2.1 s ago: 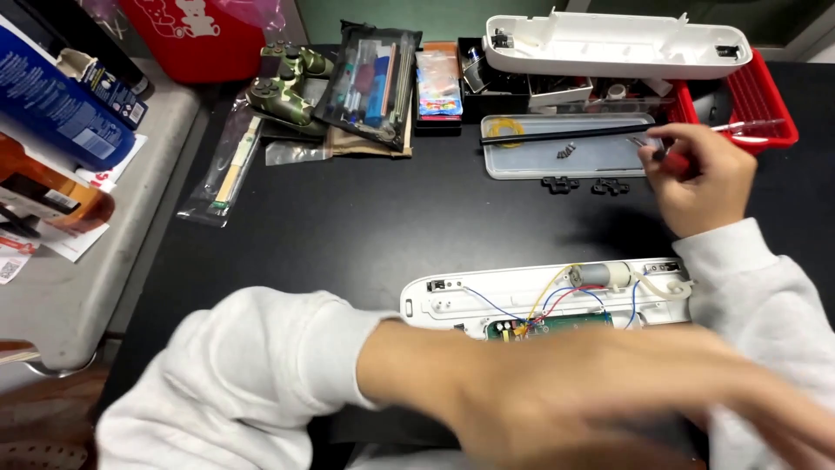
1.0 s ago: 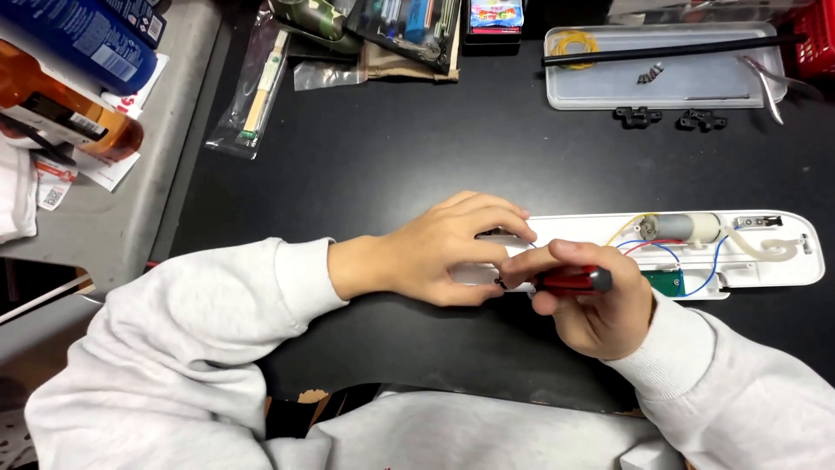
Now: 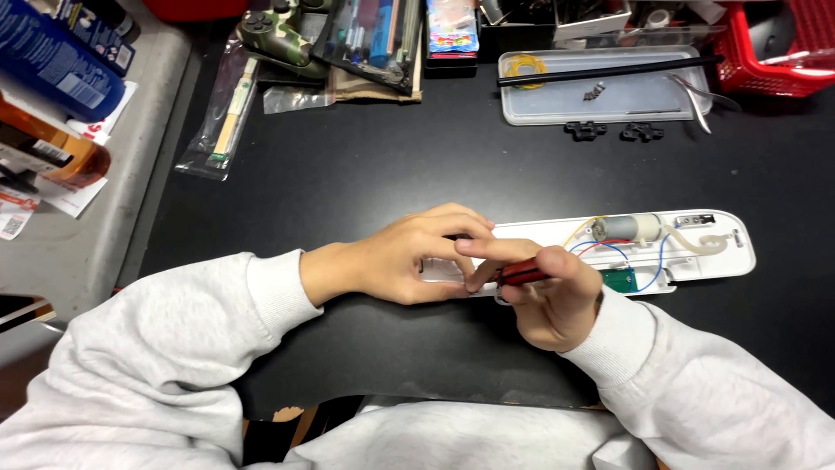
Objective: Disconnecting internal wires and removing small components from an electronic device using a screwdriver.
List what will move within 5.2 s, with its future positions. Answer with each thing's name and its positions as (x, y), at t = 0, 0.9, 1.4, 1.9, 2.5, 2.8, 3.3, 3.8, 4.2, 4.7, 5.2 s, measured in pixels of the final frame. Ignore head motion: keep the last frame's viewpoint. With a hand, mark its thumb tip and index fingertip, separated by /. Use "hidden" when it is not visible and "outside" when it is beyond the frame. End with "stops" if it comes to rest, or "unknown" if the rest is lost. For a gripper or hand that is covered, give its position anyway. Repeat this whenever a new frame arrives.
red-handled screwdriver: (519, 273) (484, 271) (489, 273) (496, 277) (505, 281) (501, 276) (505, 276) (501, 282) (496, 275) (501, 283) (504, 288)
right hand: (514, 295)/(545, 253) (463, 294)/(490, 268) (464, 280)/(480, 252) (488, 291)/(497, 258) (483, 298)/(516, 271) (479, 294)/(516, 252) (499, 288)/(526, 254) (483, 304)/(516, 273) (472, 292)/(510, 247) (493, 292)/(520, 263) (503, 289)/(520, 284)

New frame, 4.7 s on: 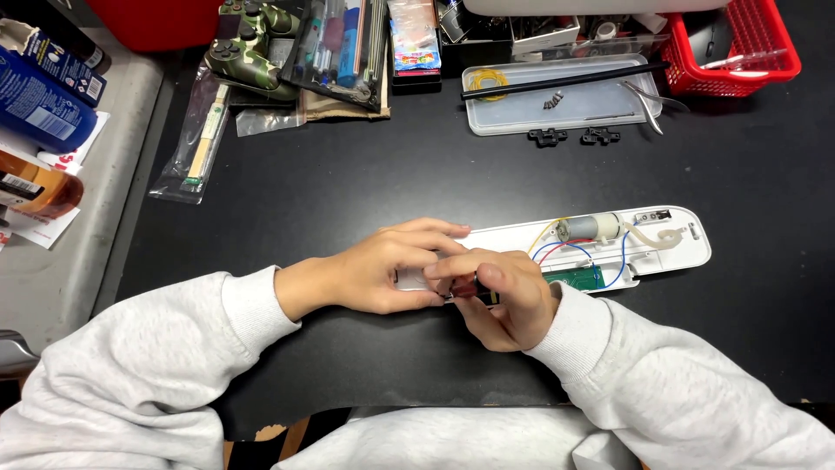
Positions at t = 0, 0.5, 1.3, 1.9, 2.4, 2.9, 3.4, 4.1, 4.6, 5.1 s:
left hand: (445, 298)/(439, 295) (443, 297)/(437, 294) (447, 301)/(441, 295) (442, 295)/(440, 292) (442, 298)/(440, 293) (439, 296)/(438, 293) (439, 295)/(439, 292) (439, 291)/(443, 290) (442, 289)/(437, 286) (435, 294)/(433, 278)
right hand: (461, 296)/(478, 266) (471, 293)/(480, 285) (444, 293)/(473, 254) (463, 293)/(475, 267) (441, 303)/(476, 268) (452, 295)/(479, 264) (473, 296)/(498, 275) (470, 296)/(480, 274) stops

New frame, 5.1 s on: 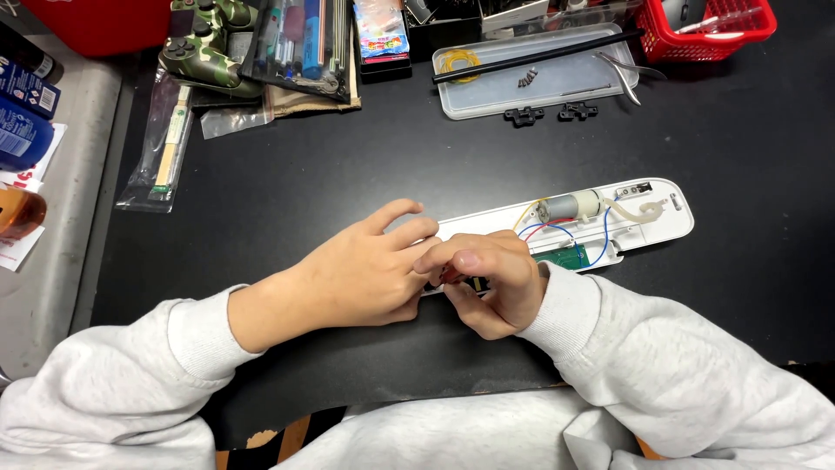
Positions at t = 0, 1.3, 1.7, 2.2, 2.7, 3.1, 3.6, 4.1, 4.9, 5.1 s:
red-handled screwdriver: (450, 274) (450, 276) (452, 277) (453, 275) (458, 271) (458, 273) (460, 281) (468, 269) stops
right hand: (450, 283)/(457, 261) (450, 285)/(457, 265) (451, 288)/(460, 265) (450, 288)/(460, 263) (454, 287)/(473, 255) (456, 287)/(472, 260) (459, 292)/(482, 268) (463, 281)/(483, 267) stops

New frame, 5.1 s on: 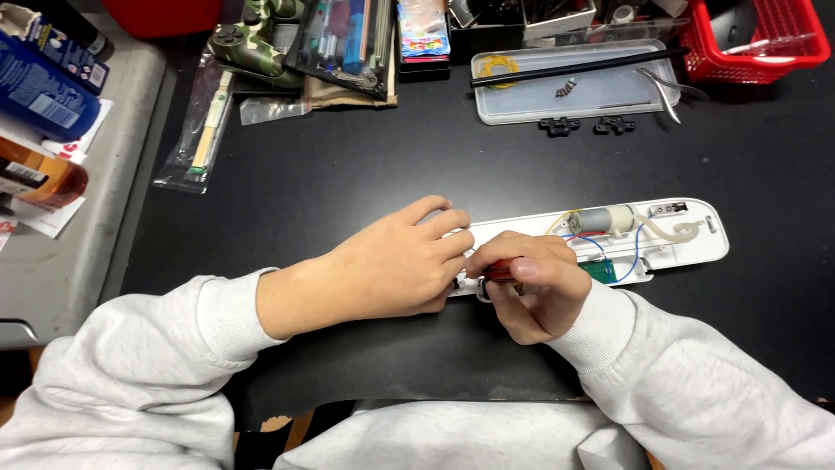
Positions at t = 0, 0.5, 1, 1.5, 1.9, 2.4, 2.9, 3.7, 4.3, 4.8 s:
red-handled screwdriver: (498, 270) (549, 258) (549, 262) (536, 278) (538, 281) (515, 246) (525, 231) (517, 236) (536, 229) (507, 237)
small white and black component: hidden hidden hidden hidden (458, 254) (433, 174) (444, 183) (445, 184) (445, 184) (461, 203)
left hand: (446, 280)/(446, 256) (447, 286)/(450, 272) (445, 284)/(450, 280) (441, 288)/(448, 281) (451, 266)/(443, 261) (440, 189)/(424, 176) (444, 197)/(441, 170) (444, 196)/(446, 169) (444, 197)/(448, 173) (460, 216)/(462, 192)
right hand: (494, 280)/(516, 267) (531, 265)/(578, 264) (533, 270)/(565, 277) (519, 276)/(537, 304) (523, 268)/(535, 317) (498, 246)/(481, 257) (438, 270)/(436, 279) (430, 280)/(441, 290) (437, 280)/(444, 275) (480, 208)/(476, 205)

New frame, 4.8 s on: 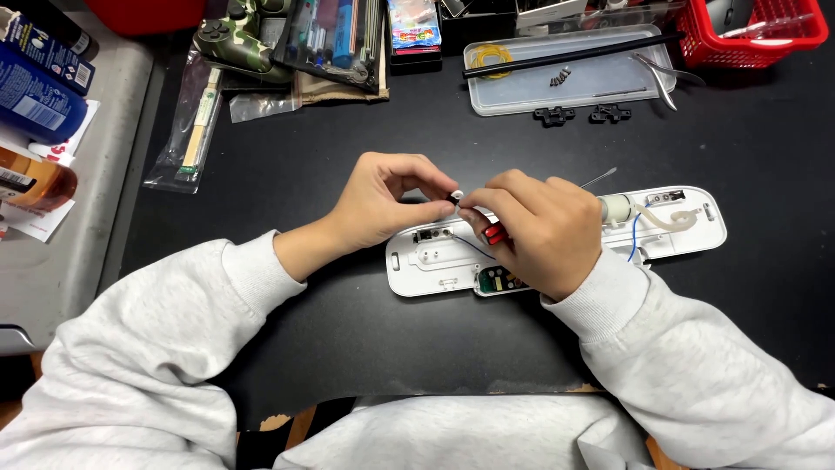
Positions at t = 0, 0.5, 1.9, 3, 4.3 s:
red-handled screwdriver: (502, 231) (503, 229) (511, 221) (503, 211) (561, 83)
small white and black component: (455, 197) (459, 204) (466, 202) (456, 202) (525, 91)
left hand: (454, 211)/(456, 186) (456, 218)/(459, 198) (456, 209)/(458, 207) (452, 212)/(454, 191) (452, 220)/(455, 223)
right hand: (474, 202)/(470, 199) (474, 202)/(473, 202) (476, 200)/(475, 205) (473, 204)/(467, 194) (529, 95)/(539, 77)

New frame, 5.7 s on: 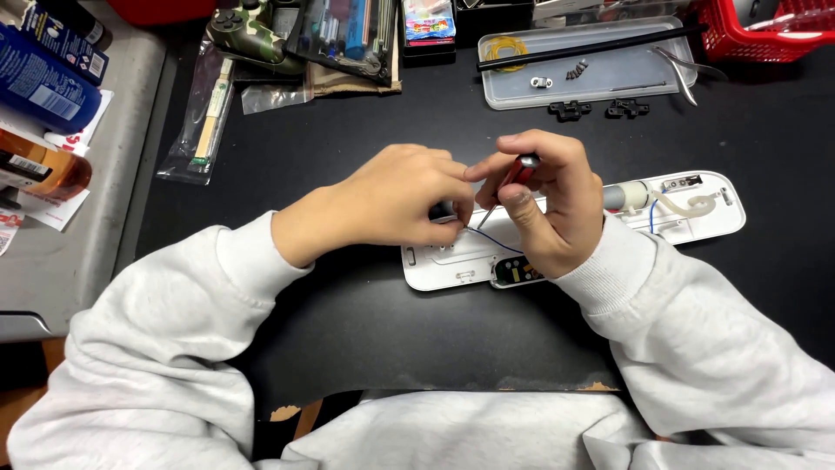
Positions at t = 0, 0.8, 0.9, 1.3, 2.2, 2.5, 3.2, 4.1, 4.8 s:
red-handled screwdriver: (514, 180) (542, 168) stops
left hand: (455, 223)/(456, 226) (464, 218)/(458, 222) (462, 214)/(458, 223) (467, 213)/(462, 225) (460, 217)/(456, 221) (464, 214)/(467, 215) (465, 218)/(459, 214) (468, 221)/(462, 212) (473, 224)/(460, 215)
right hand: (509, 191)/(509, 151) (542, 175)/(544, 133) (542, 175)/(544, 133) (544, 174)/(548, 132) (546, 173)/(545, 128) (544, 175)/(541, 129) stops

